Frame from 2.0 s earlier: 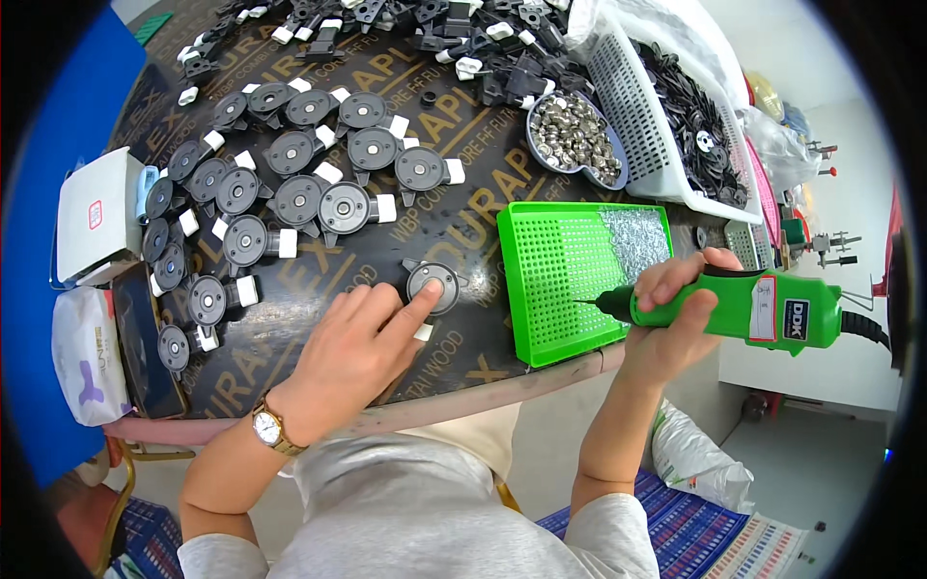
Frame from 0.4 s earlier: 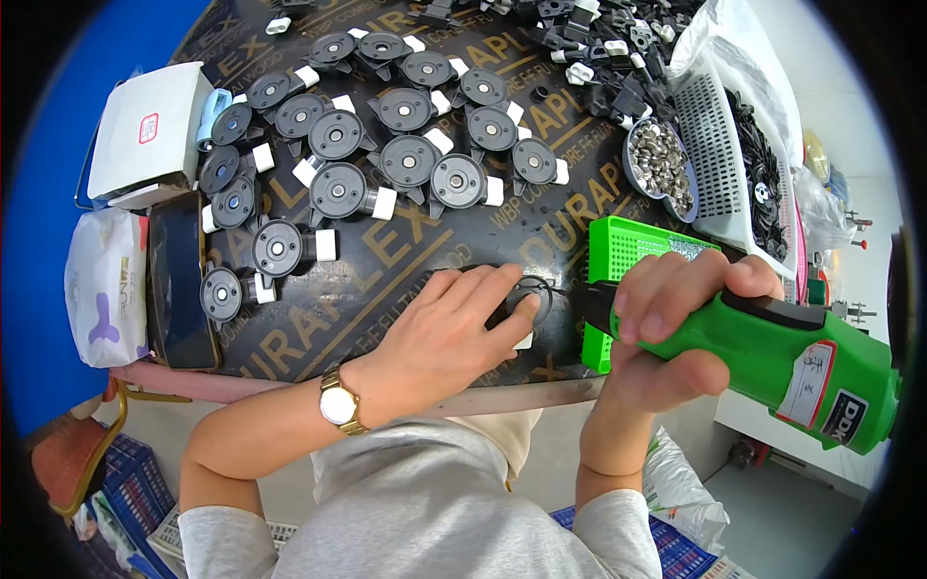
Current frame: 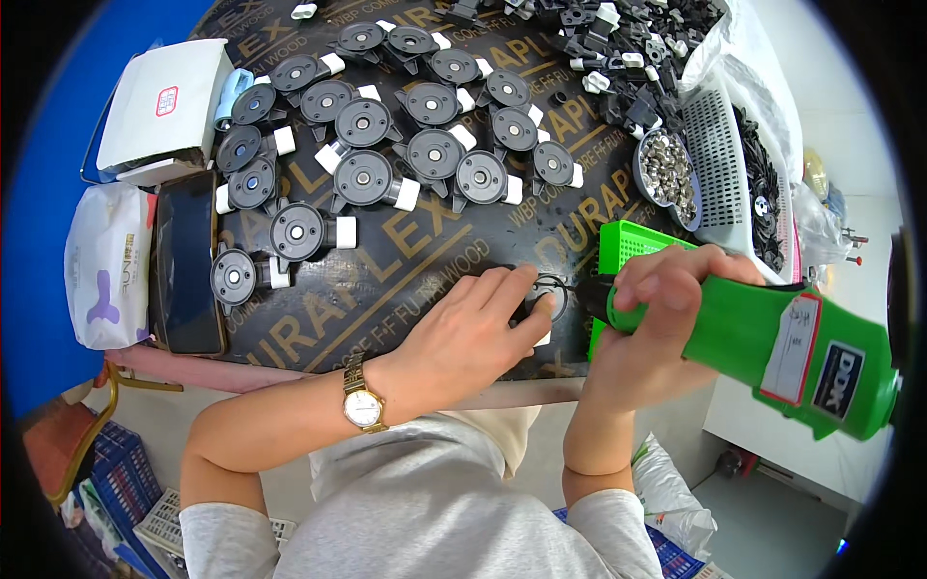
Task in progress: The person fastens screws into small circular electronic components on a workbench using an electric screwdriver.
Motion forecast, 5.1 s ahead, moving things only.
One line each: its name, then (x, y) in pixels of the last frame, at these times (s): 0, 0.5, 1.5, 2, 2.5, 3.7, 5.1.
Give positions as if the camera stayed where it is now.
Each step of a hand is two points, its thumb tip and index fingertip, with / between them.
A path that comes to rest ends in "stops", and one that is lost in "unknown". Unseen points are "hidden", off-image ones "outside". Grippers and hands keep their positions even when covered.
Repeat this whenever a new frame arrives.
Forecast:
green electric screwdriver: (746, 333) (777, 355) (769, 354) (763, 382) (742, 395) (773, 359) (770, 357)
round black component with white tab: (540, 300) (541, 304) (525, 307) (536, 317) (533, 316) (324, 487) hidden
left hand: (518, 346)/(551, 302) (518, 336)/(545, 303) (516, 341)/(523, 314) (520, 348)/(532, 320) (523, 352)/(534, 322) (314, 481)/(340, 456) (273, 329)/(258, 290)
right hand: (669, 275)/(718, 263) (790, 360)/(799, 279) (767, 337)/(769, 305) (776, 442)/(792, 321) (712, 443)/(743, 308) (773, 349)/(776, 307) (768, 342)/(776, 307)

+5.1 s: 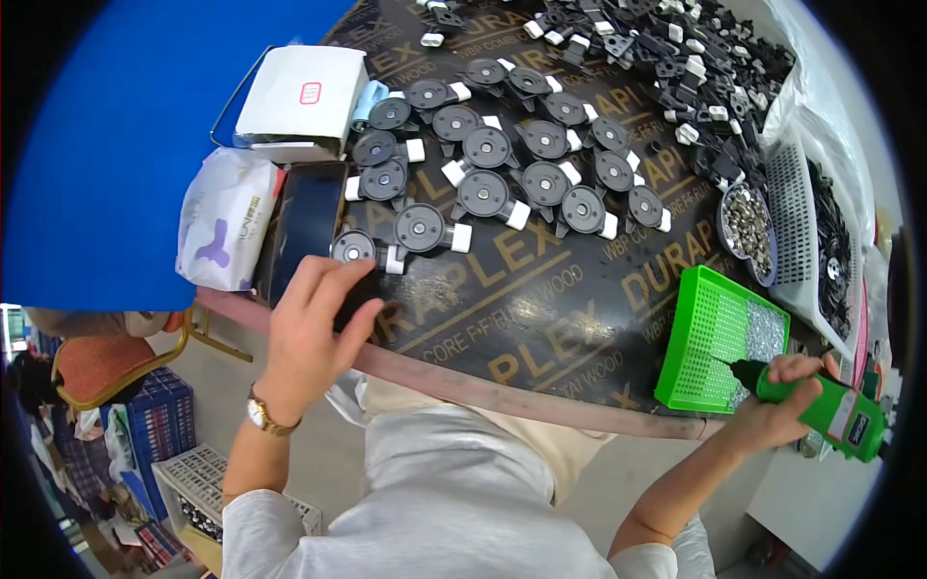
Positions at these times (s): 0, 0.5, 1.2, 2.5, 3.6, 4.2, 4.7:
green electric screwdriver: (818, 404) (802, 440) (784, 409) (778, 431) (773, 411) (822, 401) (826, 395)
round black component with white tab: (420, 227) (502, 308) (593, 352) stops
left hand: (371, 307)/(367, 268) (484, 356)/(501, 318) (559, 388)/(592, 364) (589, 389)/(611, 326) (599, 383)/(609, 326) (591, 380)/(596, 323) (593, 381)/(597, 322)
right hand: (817, 386)/(829, 354) (819, 487)/(836, 385) (765, 471)/(794, 331) (757, 507)/(801, 357) (735, 426)/(775, 334) (818, 393)/(833, 347) (825, 377)/(834, 342)

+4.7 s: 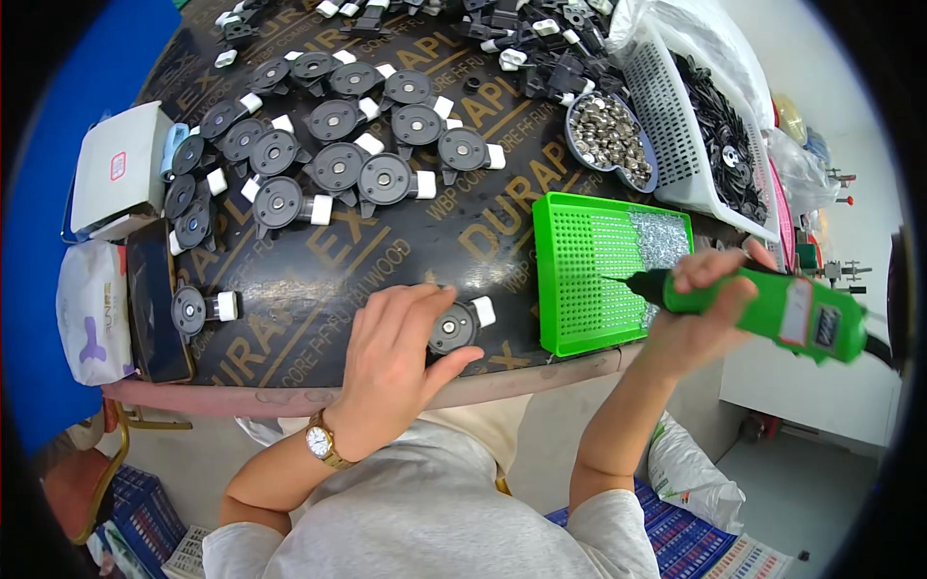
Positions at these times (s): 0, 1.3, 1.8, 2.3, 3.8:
green electric screwdriver: (760, 307) (591, 395) (774, 358) (755, 295) (631, 410)
round black component with white tab: (450, 327) (455, 326) (437, 321) (405, 347) (429, 340)
left hand: (471, 355)/(450, 295) (467, 353)/(463, 295) (469, 355)/(432, 283) (432, 378)/(388, 328) (454, 374)/(435, 308)
right hand: (753, 289)/(756, 243) (416, 336)/(552, 272) (769, 353)/(779, 266) (747, 265)/(752, 233) (637, 526)/(657, 332)

